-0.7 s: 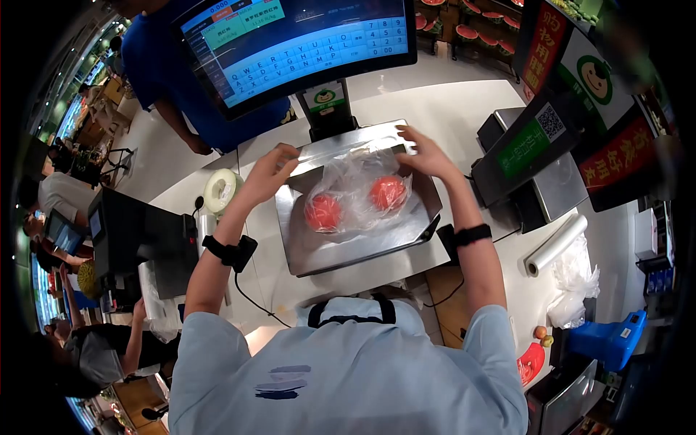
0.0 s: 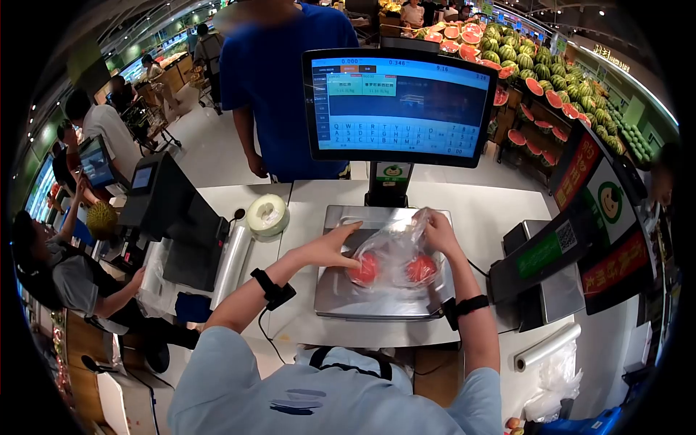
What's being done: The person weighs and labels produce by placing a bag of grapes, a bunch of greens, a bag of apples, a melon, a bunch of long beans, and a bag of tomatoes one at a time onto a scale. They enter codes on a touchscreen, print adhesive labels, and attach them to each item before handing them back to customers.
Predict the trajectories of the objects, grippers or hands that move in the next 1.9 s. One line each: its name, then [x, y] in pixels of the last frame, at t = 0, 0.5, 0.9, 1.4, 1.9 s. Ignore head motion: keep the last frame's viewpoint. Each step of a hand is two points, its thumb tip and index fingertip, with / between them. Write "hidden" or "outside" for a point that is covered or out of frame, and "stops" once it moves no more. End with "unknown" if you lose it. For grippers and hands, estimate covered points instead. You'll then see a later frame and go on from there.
clear plastic bag of two tomatoes: [391, 265] [375, 265] [348, 256] [294, 228] [338, 217]
left hand: [358, 261]/[360, 223] [401, 222]/[404, 226] [319, 198]/[324, 221] [268, 191]/[271, 208] [310, 190]/[321, 198]
right hand: [422, 217]/[416, 217] [359, 213]/[354, 184] [404, 263]/[367, 264] [336, 245]/[350, 230] [353, 220]/[346, 215]

